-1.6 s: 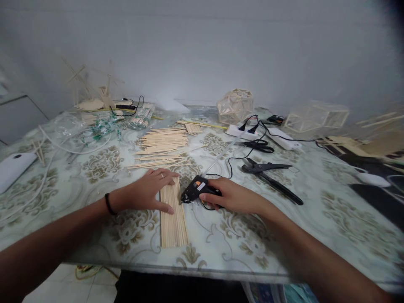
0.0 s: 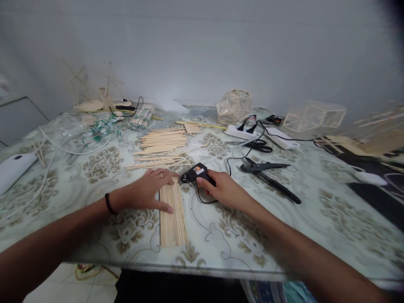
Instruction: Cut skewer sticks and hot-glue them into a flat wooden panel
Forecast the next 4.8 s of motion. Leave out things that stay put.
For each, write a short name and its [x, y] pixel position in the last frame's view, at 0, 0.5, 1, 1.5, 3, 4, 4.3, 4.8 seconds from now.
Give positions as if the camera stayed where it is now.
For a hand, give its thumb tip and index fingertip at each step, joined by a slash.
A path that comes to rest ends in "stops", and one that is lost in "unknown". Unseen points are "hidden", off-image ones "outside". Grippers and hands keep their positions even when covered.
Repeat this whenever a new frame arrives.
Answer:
right hand: [196, 178]/[204, 187] [196, 180]/[207, 191] [198, 185]/[210, 193] [198, 186]/[209, 195] [196, 178]/[207, 189] [196, 176]/[205, 187] [196, 179]/[206, 189] [198, 185]/[205, 194]

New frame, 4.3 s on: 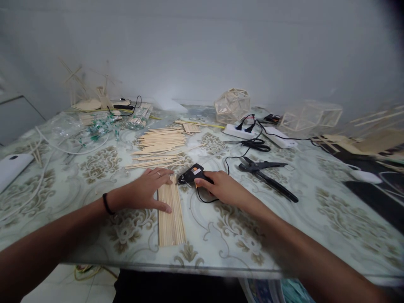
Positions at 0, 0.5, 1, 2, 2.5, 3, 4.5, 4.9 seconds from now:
black hot glue gun with orange trigger: [194, 173] [195, 178] [195, 179] [221, 150] [214, 172] [208, 208] [205, 213] [205, 210]
right hand: [194, 179]/[204, 189] [196, 184]/[203, 194] [197, 185]/[207, 194] [220, 167]/[219, 141] [207, 178]/[208, 176] [206, 229]/[206, 211] [201, 230]/[207, 215] [200, 225]/[207, 212]

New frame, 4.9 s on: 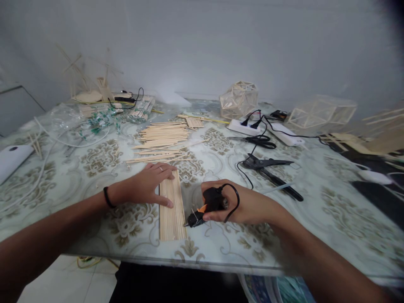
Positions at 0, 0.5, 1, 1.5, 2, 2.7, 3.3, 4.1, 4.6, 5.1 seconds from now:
black hot glue gun with orange trigger: [208, 206] [208, 211] [207, 209] [206, 208] [206, 198] [206, 198] [207, 196] [205, 193] [205, 188] [205, 196]
right hand: [202, 222]/[209, 208] [204, 231]/[211, 213] [203, 226]/[210, 211] [201, 224]/[208, 210] [198, 211]/[209, 201] [199, 211]/[206, 202] [199, 208]/[207, 198] [198, 203]/[203, 200] [198, 196]/[206, 193] [198, 209]/[204, 200]

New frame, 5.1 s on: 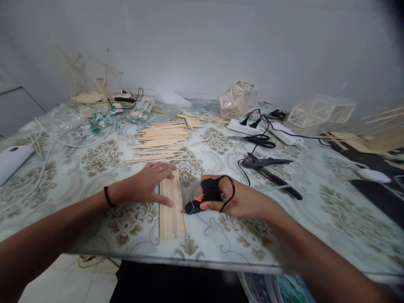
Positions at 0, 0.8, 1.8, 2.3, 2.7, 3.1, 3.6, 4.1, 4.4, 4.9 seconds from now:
black hot glue gun with orange trigger: [205, 195] [202, 194] [200, 192] [200, 190] [201, 187] [200, 186] [201, 182] [202, 187] [203, 188] [203, 190]
right hand: [198, 208]/[203, 199] [197, 203]/[200, 195] [195, 201]/[198, 195] [195, 200]/[197, 195] [193, 196]/[197, 193] [194, 195]/[197, 193] [194, 191]/[199, 190] [194, 197]/[206, 196] [195, 200]/[202, 197] [196, 201]/[203, 195]

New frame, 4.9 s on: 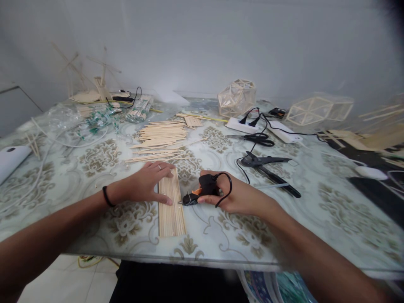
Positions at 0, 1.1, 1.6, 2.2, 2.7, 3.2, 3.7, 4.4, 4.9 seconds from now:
right hand: [195, 200]/[202, 194] [195, 200]/[198, 194] [194, 200]/[197, 193] [193, 193]/[198, 190] [193, 193]/[200, 188] [194, 198]/[203, 191] [195, 202]/[203, 193] [195, 204]/[204, 195] [197, 209]/[203, 199]

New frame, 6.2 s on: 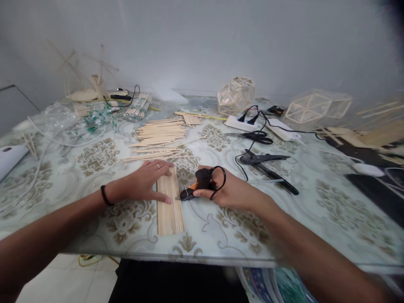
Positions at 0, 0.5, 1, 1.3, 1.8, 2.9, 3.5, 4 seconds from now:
black hot glue gun with orange trigger: [198, 183] [197, 175] [197, 173] [199, 177] [201, 179] [198, 175] [194, 169] [195, 170]
right hand: [191, 193]/[197, 190] [190, 183]/[195, 184] [191, 180]/[191, 180] [192, 184]/[197, 184] [193, 187]/[200, 183] [191, 182]/[197, 183] [187, 175]/[191, 174] [189, 178]/[196, 174]

